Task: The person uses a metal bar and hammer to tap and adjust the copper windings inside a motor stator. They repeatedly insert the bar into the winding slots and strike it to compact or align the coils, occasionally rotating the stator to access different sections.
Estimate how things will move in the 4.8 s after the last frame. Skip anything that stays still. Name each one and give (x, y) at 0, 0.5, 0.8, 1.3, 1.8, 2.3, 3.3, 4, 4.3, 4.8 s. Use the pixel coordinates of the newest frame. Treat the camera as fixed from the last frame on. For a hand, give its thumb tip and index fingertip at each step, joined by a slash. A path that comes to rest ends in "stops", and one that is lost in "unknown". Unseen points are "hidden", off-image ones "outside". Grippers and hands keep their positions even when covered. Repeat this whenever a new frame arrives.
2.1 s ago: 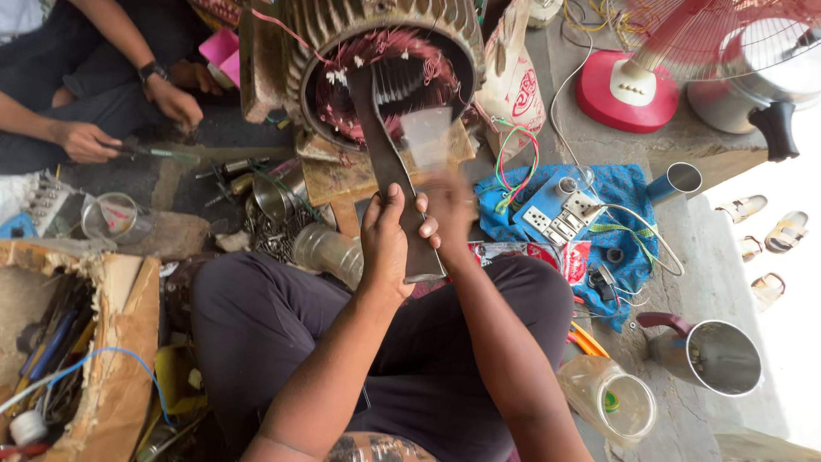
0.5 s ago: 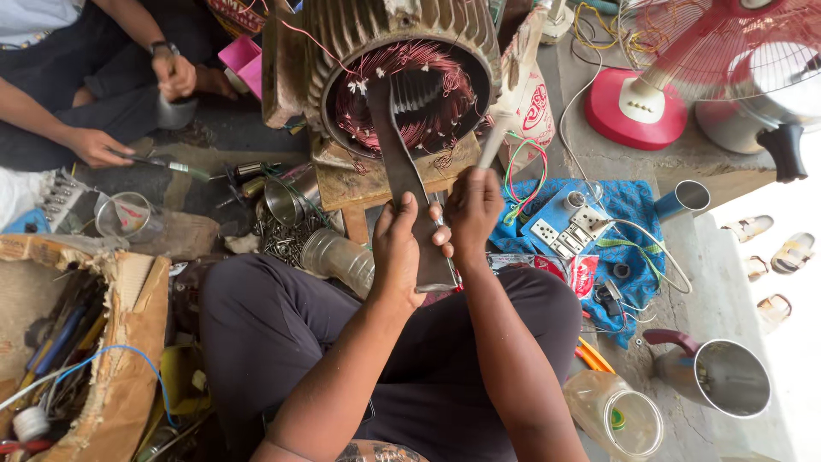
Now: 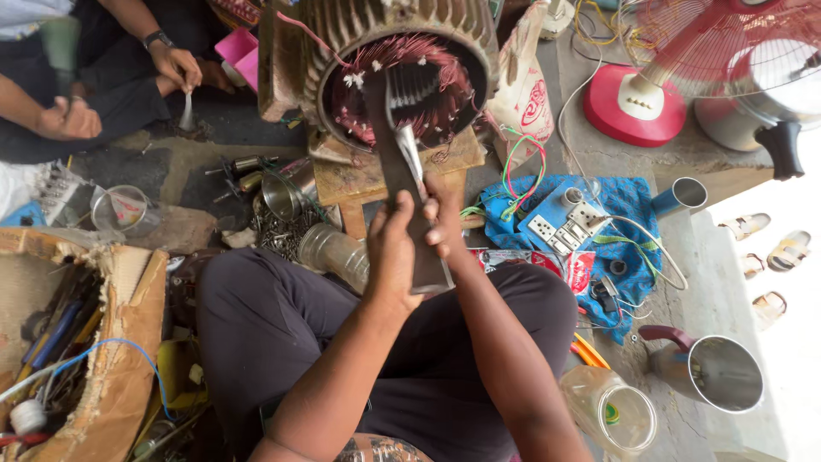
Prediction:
flat dark metal bar: (402, 184) (401, 195) (401, 191) (399, 198) (406, 189) (410, 197) (399, 159) (414, 184) (411, 199) (414, 189)
shiny steel striking rod: (412, 160) (406, 161) (494, 154) (402, 153) (426, 144) (409, 149) (448, 131) (450, 131) (488, 140) (501, 140)
left hand: (405, 194)/(420, 198) (404, 205)/(418, 204) (406, 207)/(417, 215) (408, 213)/(416, 220) (411, 201)/(418, 207) (417, 210)/(426, 216) (402, 164)/(408, 171) (422, 199)/(432, 208) (417, 216)/(426, 225) (415, 195)/(424, 205)
right hand: (426, 189)/(422, 174) (420, 191)/(413, 186) (479, 167)/(464, 164) (433, 167)/(426, 169) (437, 166)/(428, 167) (421, 178)/(422, 180) (447, 165)/(440, 166) (451, 166)/(443, 168) (473, 172)/(460, 173) (485, 161)/(467, 163)

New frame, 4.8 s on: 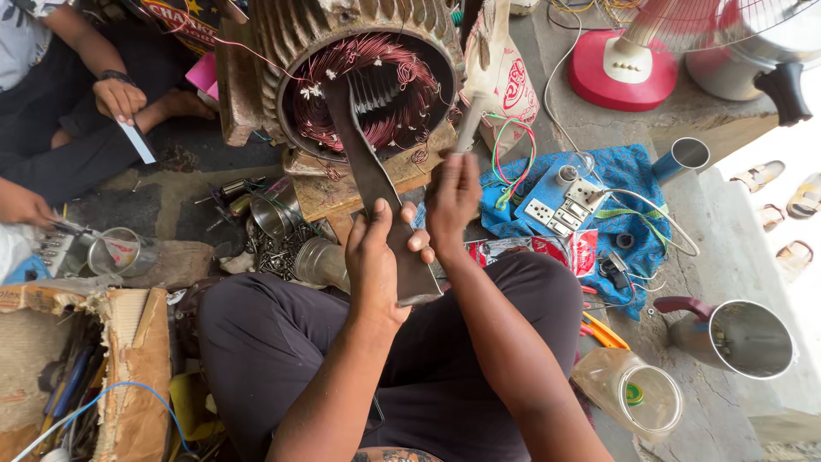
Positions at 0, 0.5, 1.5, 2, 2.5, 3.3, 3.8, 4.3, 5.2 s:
shiny steel striking rod: (467, 131) (392, 150) (450, 131) (472, 132) (441, 136) (449, 149) (449, 140) (514, 135) (464, 127)
left hand: (379, 198)/(391, 207) (388, 189)/(406, 187) (382, 197)/(391, 202) (381, 205)/(391, 216) (370, 209)/(380, 215) (368, 200)/(379, 207) (364, 199)/(375, 203) (373, 210)/(384, 216) (368, 186)/(381, 188)
right hand: (453, 154)/(437, 158) (406, 178)/(400, 188) (441, 160)/(431, 169) (464, 160)/(444, 164) (427, 169)/(413, 177) (443, 168)/(418, 172) (443, 160)/(421, 167) (491, 158)/(466, 149) (442, 156)/(421, 164)

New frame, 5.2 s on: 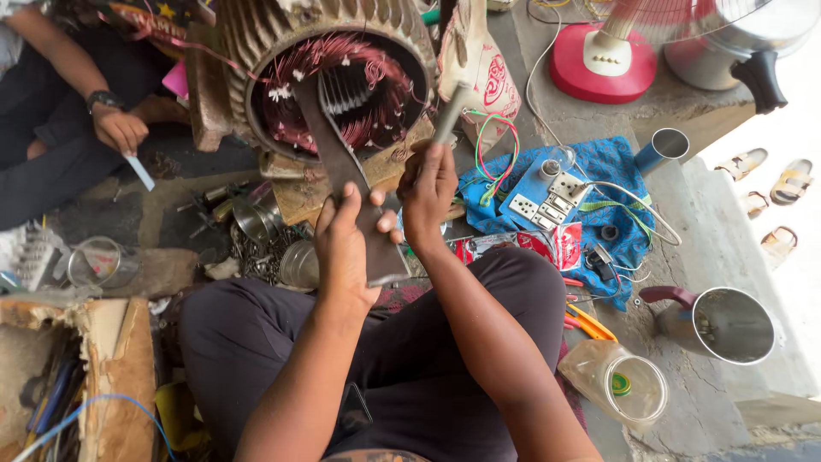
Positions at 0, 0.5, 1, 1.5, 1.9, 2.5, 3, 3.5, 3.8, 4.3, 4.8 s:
flat dark metal bar: (346, 181) (356, 201) (428, 242) (464, 232) (485, 194) (489, 210) (491, 216) (494, 212) (500, 214) (495, 209) (493, 213)
shiny steel striking rod: (448, 122) (397, 155) (443, 170) (492, 172) (532, 145) (528, 156) (527, 159) (534, 157) stops
ribbed motor stator with copper windings: (326, 55) (326, 55) (326, 55) (326, 55) (326, 55) (308, 65) (298, 63) (329, 55) (306, 60) stops
left hand: (349, 182)/(363, 184) (364, 221)/(376, 222) (396, 283)/(384, 270) (284, 248)/(265, 224) (211, 243)/(170, 227) (269, 168)/(214, 148) (357, 223)/(339, 189) (339, 163)/(287, 139) (377, 185)/(324, 141) (373, 189)/(318, 131) (380, 193)/(330, 139)
right hand: (426, 152)/(406, 160) (395, 179)/(391, 191) (408, 211)/(438, 215) (456, 201)/(483, 207) (488, 172)/(504, 181) (494, 168)/(497, 175) (493, 172)/(493, 177) (500, 175)/(499, 180) (504, 172)/(501, 172) (501, 170)/(503, 178) (500, 173)/(504, 181)

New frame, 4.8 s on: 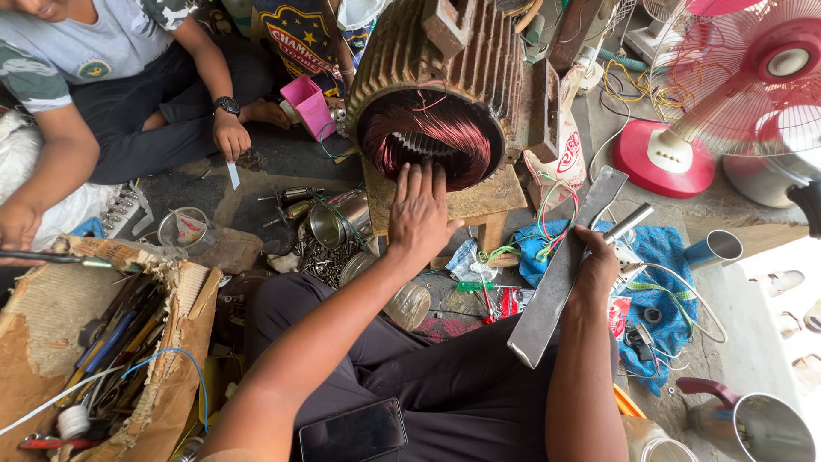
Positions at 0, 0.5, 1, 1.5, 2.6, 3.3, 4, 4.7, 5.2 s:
flat dark metal bar: (567, 266) (565, 264) (562, 277) (550, 260) (543, 257) (539, 252) stops
shiny steel striking rod: (625, 225) (621, 222) (619, 230) (604, 223) (580, 226) (561, 247) (559, 241) stops
left hand: (464, 221)/(434, 161) outside/(525, 395) outside/(517, 456) (443, 274)/(448, 244) (409, 400)/(393, 405) (489, 375)/(467, 362) (466, 427)/(410, 422) (416, 324)/(412, 312) (437, 359)/(437, 341)
right hand: (583, 230)/(586, 238) (577, 227)/(585, 240) (582, 235)/(582, 238) (567, 224)/(567, 226) (551, 231)/(552, 232) stops

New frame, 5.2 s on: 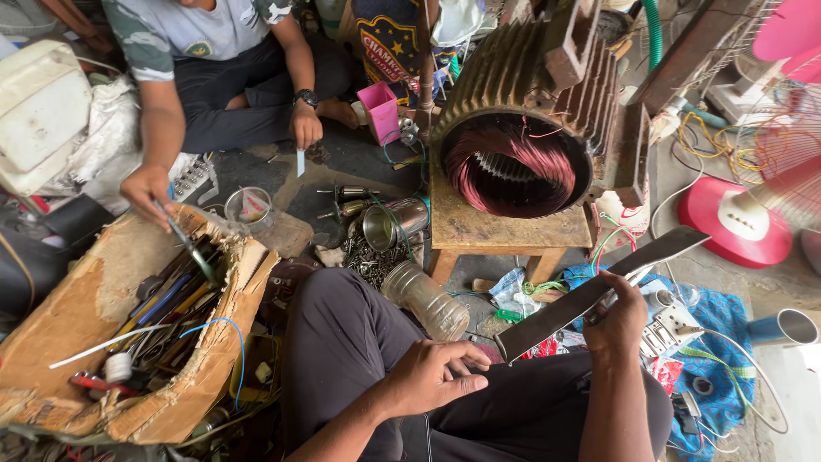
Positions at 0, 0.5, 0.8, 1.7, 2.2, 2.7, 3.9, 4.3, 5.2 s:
flat dark metal bar: (598, 293) (595, 294) (597, 293) (597, 294) (596, 298) (561, 329) (482, 254) (478, 263) (480, 254)
shiny steel striking rod: (622, 285) (619, 288) (621, 290) (623, 291) (619, 293) (630, 295) (575, 270) (517, 228) (558, 244)
left hand: (484, 384)/(483, 365) (488, 391)/(488, 370) (496, 404)/(496, 386) (516, 403)/(515, 387) (508, 355)/(501, 324) (513, 368)/(521, 373) (480, 262)/(485, 268) (477, 278)/(480, 284) (480, 268)/(486, 274)
right hand: (608, 274)/(612, 278) (608, 275)/(613, 280) (608, 275)/(613, 278) (610, 277)/(612, 280) (607, 279)/(610, 282) (576, 296)/(589, 308) (562, 285)/(560, 289) (517, 254)/(520, 257) (548, 271)/(570, 252)

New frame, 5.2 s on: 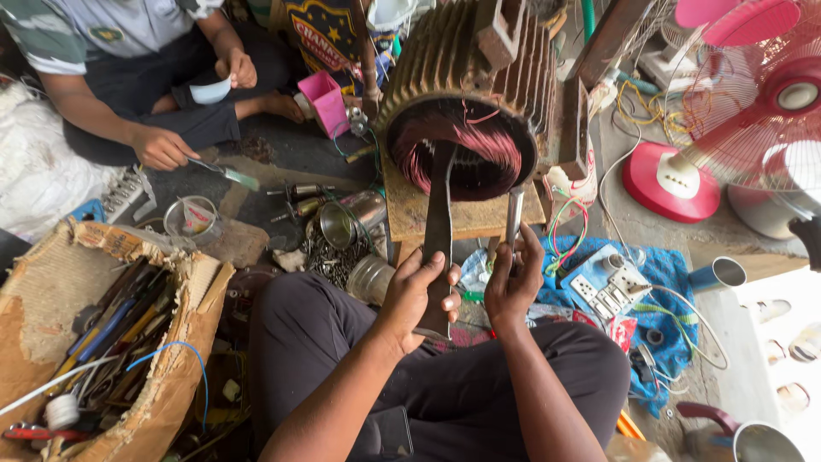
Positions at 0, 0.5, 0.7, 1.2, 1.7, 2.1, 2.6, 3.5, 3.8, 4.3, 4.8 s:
flat dark metal bar: (437, 240) (439, 248) (439, 252) (433, 229) (437, 225) (437, 244) (441, 317) (555, 323) (599, 316) (575, 308) (575, 310)
shiny steel striking rod: (513, 221) (520, 239) (485, 210) (454, 196) (466, 205) (464, 212) (474, 261) (595, 268) (658, 264) (631, 260) (632, 258)
left hand: (440, 254)/(446, 260) (438, 265)/(441, 274) (439, 268)/(443, 272) (438, 252)/(442, 256) (436, 232)/(444, 239) (438, 234)/(446, 238) (463, 371)/(450, 339) (473, 303)/(448, 248) (500, 196)/(477, 152) (484, 249)/(460, 166) (505, 198)/(491, 180)
right hand: (507, 249)/(526, 228) (500, 245)/(518, 223) (483, 233)/(493, 209) (466, 226)/(473, 201) (473, 231)/(479, 205) (468, 233)/(475, 208) (453, 282)/(470, 280) (561, 293)/(563, 275) (628, 270)/(615, 263) (603, 265)/(592, 287) (601, 261)/(589, 282)

